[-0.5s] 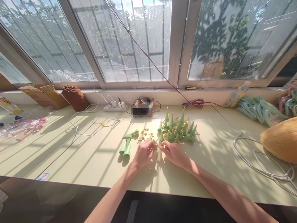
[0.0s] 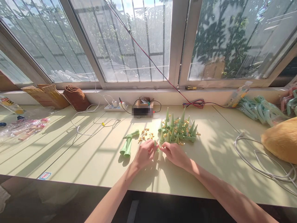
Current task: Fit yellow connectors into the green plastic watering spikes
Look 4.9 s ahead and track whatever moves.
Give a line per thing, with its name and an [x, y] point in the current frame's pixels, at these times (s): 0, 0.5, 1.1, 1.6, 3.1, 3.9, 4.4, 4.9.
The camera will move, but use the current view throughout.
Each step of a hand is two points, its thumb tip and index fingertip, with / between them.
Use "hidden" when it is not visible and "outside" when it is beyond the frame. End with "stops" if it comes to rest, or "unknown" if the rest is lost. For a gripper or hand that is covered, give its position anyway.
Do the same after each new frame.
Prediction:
green plastic watering spike: [156, 146] [155, 144] [156, 145] [156, 146] [156, 145] [160, 133] stops
left hand: [157, 146]/[156, 150] [156, 145]/[154, 150] [157, 146]/[156, 150] [157, 146]/[153, 152] [156, 145]/[153, 152] [161, 133]/[160, 134] [139, 136]/[137, 137] [131, 145]/[130, 145]
right hand: [162, 147]/[163, 152] [161, 148]/[162, 148] [163, 147]/[166, 154] [163, 148]/[166, 154] [162, 147]/[169, 153] [160, 150]/[168, 157] stops

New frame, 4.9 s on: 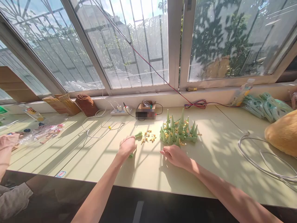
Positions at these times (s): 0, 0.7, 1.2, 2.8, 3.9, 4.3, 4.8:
green plastic watering spike: [132, 153] [140, 138] [138, 147] [141, 151] [158, 146] stops
small yellow connector: hidden hidden hidden [159, 152] [166, 147] [164, 147] [164, 149]
left hand: [135, 146]/[134, 146] [140, 137]/[139, 140] [142, 142]/[142, 142] [150, 151]/[148, 155] [159, 144]/[160, 150] [160, 145]/[160, 150] [160, 145]/[157, 152]
right hand: [162, 151]/[170, 157] [162, 151]/[170, 157] [163, 153]/[169, 159] [163, 153]/[161, 158] [168, 144]/[166, 151] [166, 147]/[163, 150] [166, 147]/[165, 150]

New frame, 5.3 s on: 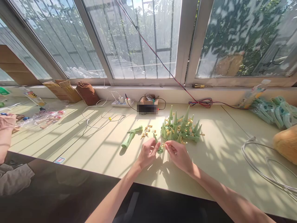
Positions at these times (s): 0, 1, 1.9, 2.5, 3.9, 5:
left hand: [160, 143]/[157, 148] [163, 152]/[162, 154] [163, 150]/[159, 155] [164, 146]/[158, 152] [164, 144]/[162, 150] [163, 144]/[164, 150]
right hand: [167, 145]/[164, 148] [165, 146]/[169, 154] [166, 149]/[168, 156] [166, 148]/[168, 155] [164, 147]/[165, 152] [162, 154]/[162, 153]

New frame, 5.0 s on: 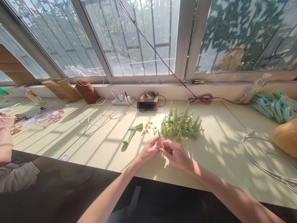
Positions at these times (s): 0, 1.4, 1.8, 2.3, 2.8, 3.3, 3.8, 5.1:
green plastic watering spike: [161, 142] [144, 141] [144, 140] [144, 141] [150, 136] [153, 139] stops
small yellow connector: hidden hidden hidden [149, 128] [161, 138] [162, 137] [159, 141] [159, 141]
left hand: [163, 140]/[164, 145] [140, 137]/[144, 135] [140, 137]/[145, 136] [148, 141]/[147, 140] [152, 134]/[151, 137] [155, 137]/[154, 139] [156, 140]/[156, 140] [157, 139]/[157, 140]
right hand: [162, 149]/[162, 149] [154, 125]/[153, 127] [155, 125]/[154, 126] [158, 133]/[151, 134] [165, 142]/[159, 138] [166, 140]/[161, 137] [163, 143]/[159, 138] [163, 143]/[160, 140]

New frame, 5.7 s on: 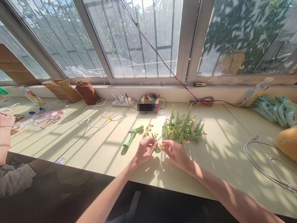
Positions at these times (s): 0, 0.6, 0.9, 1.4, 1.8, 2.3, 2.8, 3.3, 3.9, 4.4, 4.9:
left hand: [159, 144]/[158, 145] [159, 145]/[158, 145] [159, 146]/[158, 147] [160, 147]/[157, 149] [160, 147]/[157, 149] [159, 147]/[158, 149] [159, 146]/[158, 147] [160, 147]/[158, 149] [160, 148]/[158, 150] [161, 148]/[160, 146] [162, 151]/[161, 148]
right hand: [163, 147]/[161, 144] [163, 147]/[163, 150] [163, 146]/[166, 152] [162, 147]/[168, 156] [163, 148]/[166, 154] [162, 148]/[164, 152] [162, 148]/[163, 149] [163, 147]/[168, 156] [164, 148]/[166, 155] [164, 148]/[163, 150] [165, 149]/[166, 154]

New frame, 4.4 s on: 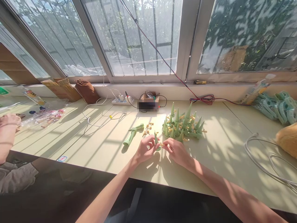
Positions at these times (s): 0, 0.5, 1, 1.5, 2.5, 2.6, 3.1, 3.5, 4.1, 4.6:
right hand: [164, 146]/[163, 147] [165, 147]/[166, 152] [165, 146]/[167, 152] [164, 145]/[163, 144] [163, 149]/[160, 152] [163, 149]/[160, 152] [165, 146]/[162, 144] [165, 147]/[162, 147] [165, 147]/[165, 151] [165, 147]/[166, 151]

